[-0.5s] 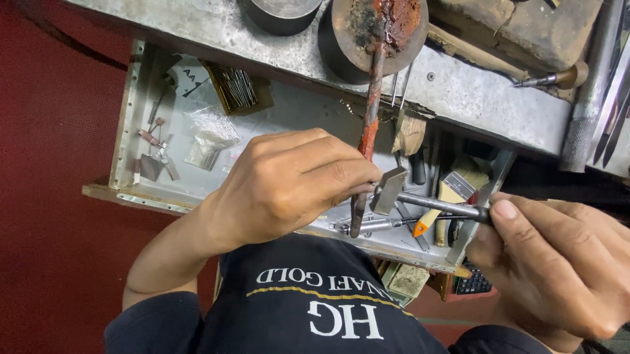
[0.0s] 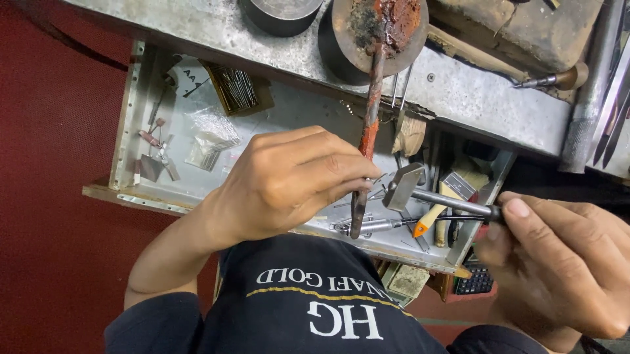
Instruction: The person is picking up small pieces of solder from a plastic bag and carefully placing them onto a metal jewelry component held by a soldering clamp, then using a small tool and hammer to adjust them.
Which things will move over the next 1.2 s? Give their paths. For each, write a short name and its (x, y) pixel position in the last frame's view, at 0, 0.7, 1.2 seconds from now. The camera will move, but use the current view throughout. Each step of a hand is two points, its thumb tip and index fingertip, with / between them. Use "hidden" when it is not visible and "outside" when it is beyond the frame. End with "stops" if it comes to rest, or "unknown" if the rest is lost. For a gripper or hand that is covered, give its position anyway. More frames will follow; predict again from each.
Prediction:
small metal hammer with black handle: (461, 205) (556, 139) (546, 59)
small thin metal punch tool: (367, 180) (335, 155) (325, 134)
left hand: (372, 183)/(373, 171) (341, 163)/(349, 152) (332, 141)/(340, 134)
right hand: (493, 225)/(508, 205) (569, 166)/(584, 153) (547, 91)/(556, 82)

